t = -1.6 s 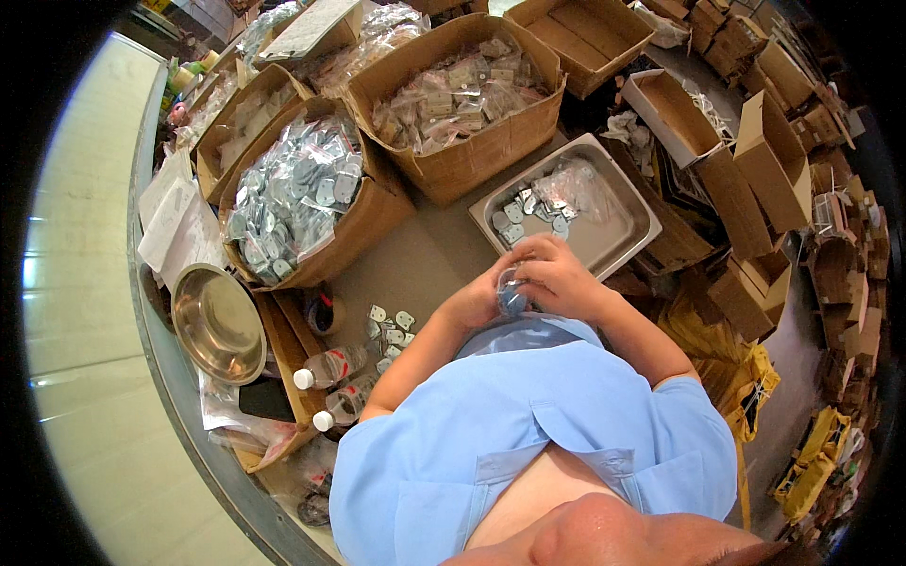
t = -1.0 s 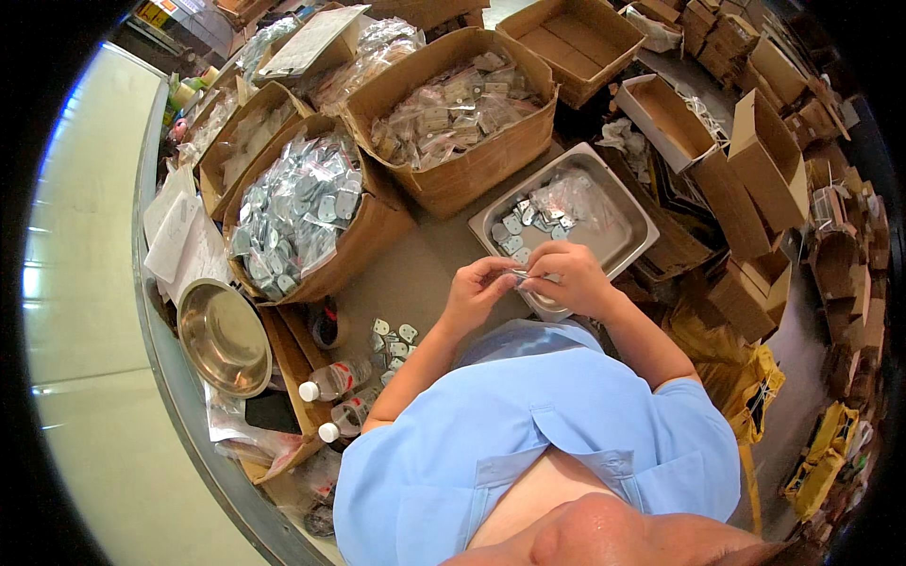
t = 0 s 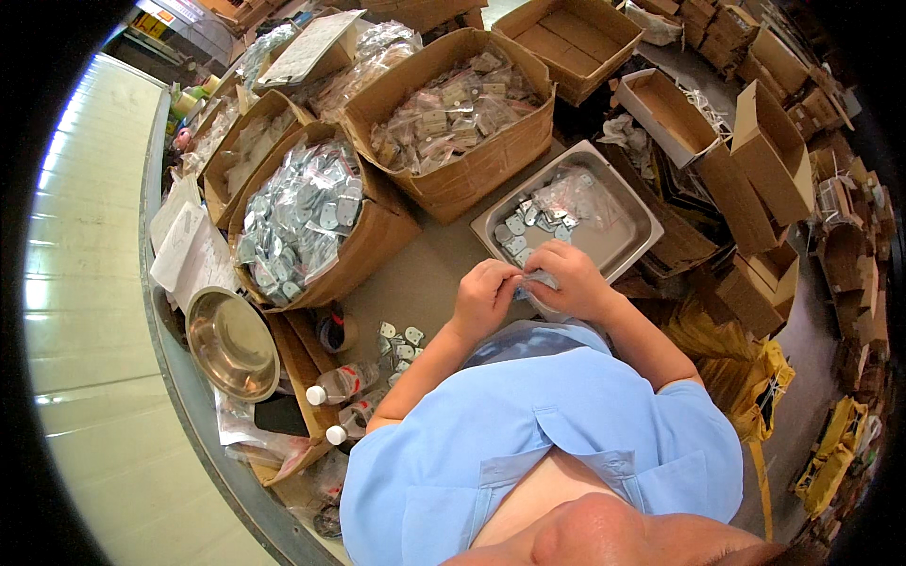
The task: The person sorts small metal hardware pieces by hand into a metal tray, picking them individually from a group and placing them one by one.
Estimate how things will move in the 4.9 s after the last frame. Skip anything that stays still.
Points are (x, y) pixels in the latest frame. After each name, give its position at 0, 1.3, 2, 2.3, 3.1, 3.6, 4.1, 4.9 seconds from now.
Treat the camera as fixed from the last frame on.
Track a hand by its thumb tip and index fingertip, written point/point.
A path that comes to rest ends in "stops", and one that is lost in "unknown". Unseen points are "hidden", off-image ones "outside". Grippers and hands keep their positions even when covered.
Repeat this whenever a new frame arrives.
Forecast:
small clear plastic bag: hidden (592, 231) (533, 274) (534, 268) (530, 273) (531, 276) (499, 266) (510, 284)
bunch of small metal plates: hidden (544, 275) hidden hidden hidden hidden (547, 281) (524, 267)
left hand: (517, 277)/(516, 274) (534, 271)/(533, 268) (525, 263)/(531, 267) (523, 262)/(526, 268) (527, 266)/(522, 269) (528, 271)/(525, 264) (517, 274)/(503, 247) (527, 301)/(522, 278)
right hand: (530, 282)/(534, 272) (597, 214)/(598, 234) (539, 261)/(554, 276) (533, 272)/(536, 258) (539, 263)/(538, 258) (532, 271)/(521, 259) (553, 281)/(544, 269) (526, 277)/(525, 259)

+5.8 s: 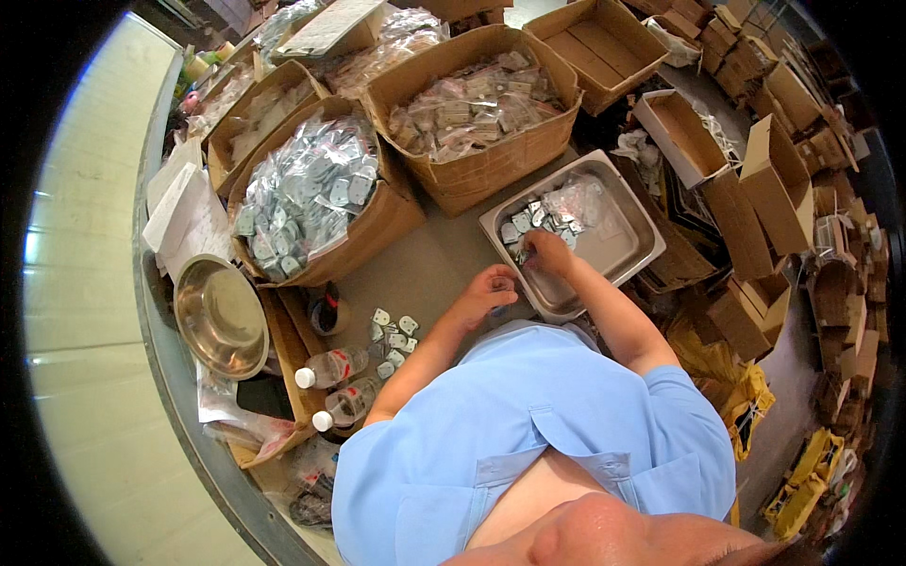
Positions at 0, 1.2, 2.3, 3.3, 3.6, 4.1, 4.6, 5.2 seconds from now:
small clear plastic bag: (501, 291) (504, 291) (531, 275) (526, 283) (526, 282) (529, 283) (532, 283) (525, 280)
left hand: (516, 299)/(516, 277) (521, 297)/(522, 271) (521, 266)/(527, 266) (524, 274)/(524, 279) (521, 272)/(521, 277) (529, 271)/(526, 277) (526, 273)/(527, 274) (514, 265)/(516, 268)
right hand: (529, 260)/(528, 240) (528, 240)/(527, 226) (541, 273)/(548, 266) (531, 281)/(533, 278) (530, 281)/(533, 279) (533, 279)/(532, 282) (536, 278)/(535, 279) (554, 277)/(555, 275)

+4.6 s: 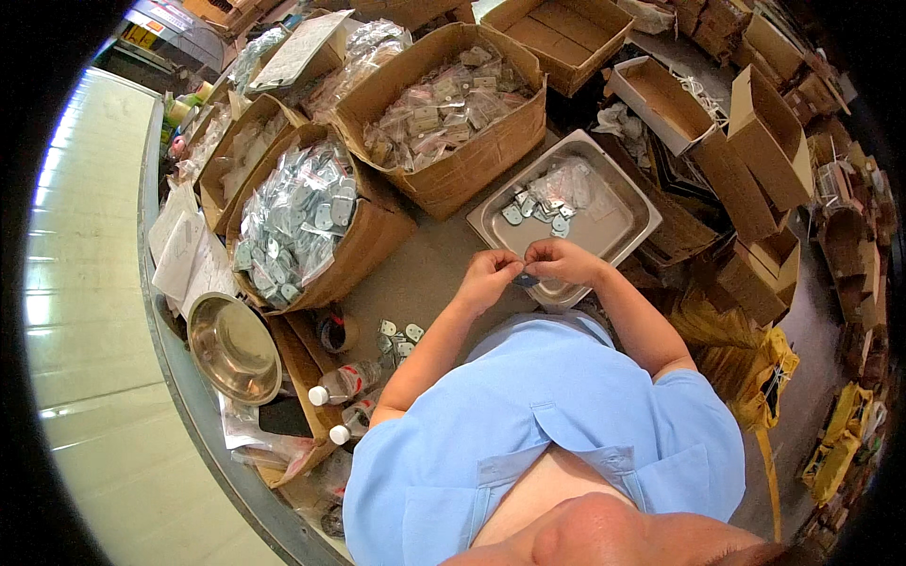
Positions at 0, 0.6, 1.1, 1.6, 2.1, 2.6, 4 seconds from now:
small clear plastic bag: (527, 276) (521, 273) (520, 279) (522, 283) (424, 226) hidden hidden
small clear plastic bag: hidden hidden hidden hidden hidden (546, 237) (524, 266)
left hand: (519, 266)/(521, 267) (507, 260)/(510, 262) (514, 268)/(515, 263) (512, 277)/(513, 270) (396, 234)/(392, 237) (503, 241)/(488, 217) (518, 262)/(516, 266)
right hand: (529, 270)/(530, 271) (550, 266)/(551, 264) (528, 274)/(529, 267) (529, 276)/(531, 268) (576, 193)/(587, 184) (556, 222)/(565, 217) (531, 255)/(529, 251)

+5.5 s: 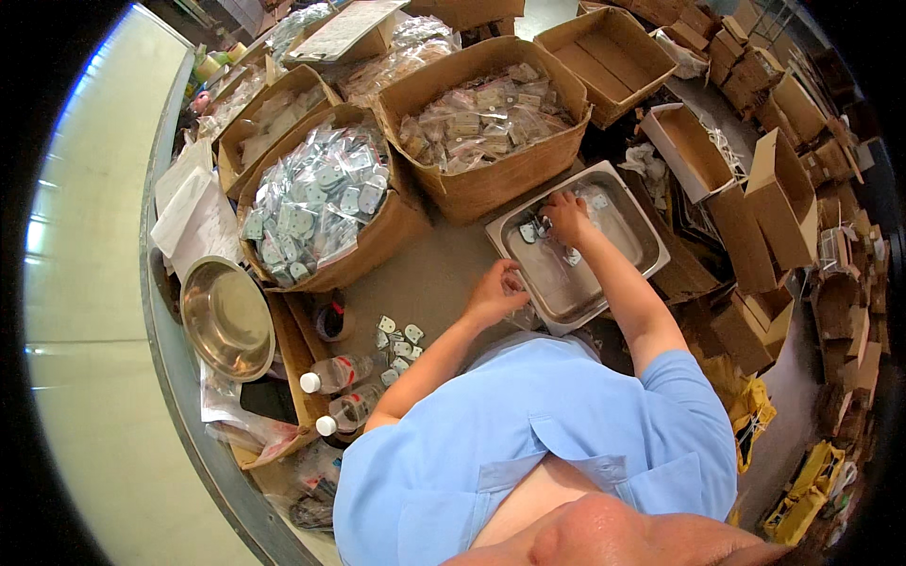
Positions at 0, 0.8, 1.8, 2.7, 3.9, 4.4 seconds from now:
small clear plastic bag: (518, 294) (520, 290) (518, 302) (526, 302) (536, 292) (542, 297)
bunch of small metal plates: (544, 224) (524, 269) hidden hidden hidden hidden
left hand: (527, 297)/(518, 266) (532, 298)/(532, 268) (534, 312)/(536, 284) (539, 319)/(544, 288) (548, 313)/(554, 290) (536, 289)/(534, 287)
right hand: (553, 231)/(545, 213) (528, 275)/(522, 258) (523, 263)/(524, 259) (572, 255)/(587, 245) (552, 296)/(554, 286) (547, 296)/(549, 285)

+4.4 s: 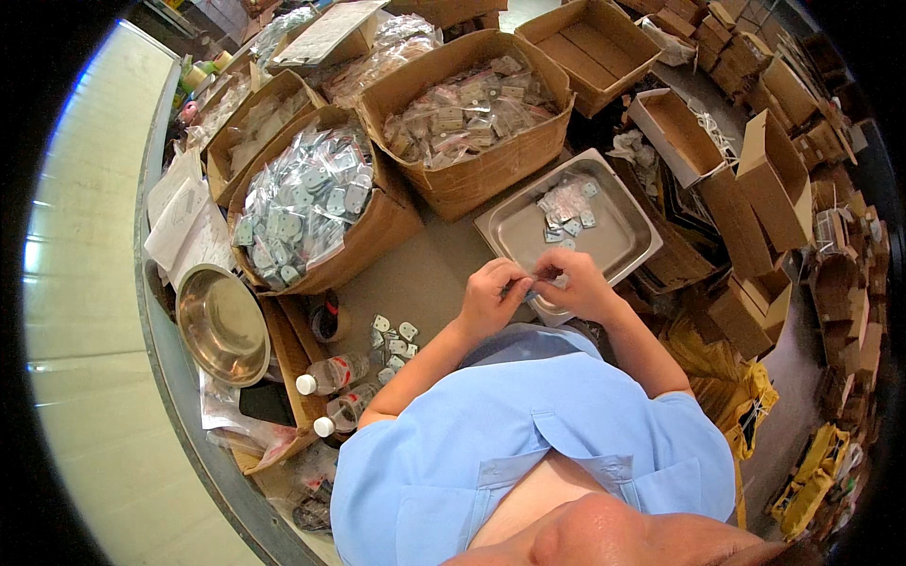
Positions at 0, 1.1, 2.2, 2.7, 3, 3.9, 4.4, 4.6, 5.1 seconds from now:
small clear plastic bag: hidden (539, 277) (531, 273) (528, 275) (529, 277) (530, 281) (507, 278) (506, 279) (519, 282)
bunch of small metal plates: hidden hidden hidden hidden hidden (571, 230) (571, 230) (571, 228) (562, 261)
left hand: (528, 281)/(525, 280) (533, 280)/(534, 279) (525, 270)/(524, 275) (520, 271)/(528, 271) (520, 273)/(529, 273) (525, 287)/(519, 288) (511, 289)/(510, 261) (516, 289)/(506, 258) (528, 297)/(527, 264)
right hand: (539, 288)/(541, 276) (537, 264)/(537, 263) (536, 270)/(547, 256) (535, 274)/(543, 259) (537, 275)/(544, 257) (537, 273)/(530, 267) (532, 264)/(531, 255) (569, 230)/(575, 222) (564, 271)/(568, 250)

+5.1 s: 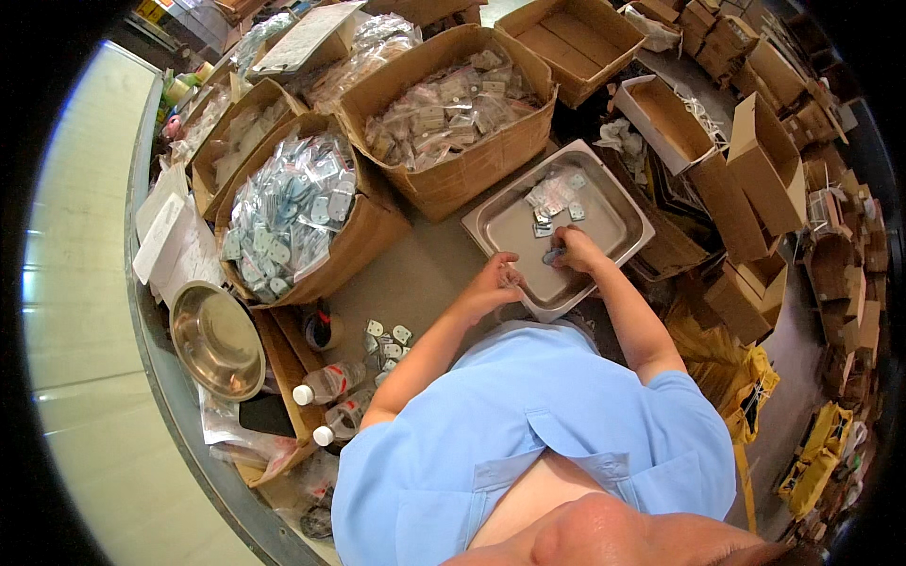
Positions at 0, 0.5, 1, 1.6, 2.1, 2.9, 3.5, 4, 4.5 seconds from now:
small clear plastic bag: (510, 279) (509, 291) (505, 287) (513, 293) (504, 289) (488, 282) (492, 299) (500, 296) (514, 275)
bunch of small metal plates: hidden hidden hidden (555, 220) (557, 227) (509, 226) (502, 242) hidden hidden
left hand: (520, 294)/(517, 260) (521, 305)/(530, 273) (519, 293)/(517, 262) (527, 313)/(532, 285) (520, 309)/(521, 272) (508, 291)/(501, 261) (511, 304)/(513, 282) (512, 320)/(526, 282) (514, 272)/(518, 265)
right hand: (555, 264)/(558, 243) (529, 240)/(531, 230) (546, 231)/(550, 219) (528, 275)/(517, 265) (553, 236)/(557, 217) (516, 240)/(516, 215) (512, 244)/(512, 227) (517, 296)/(511, 287) (528, 276)/(532, 270)

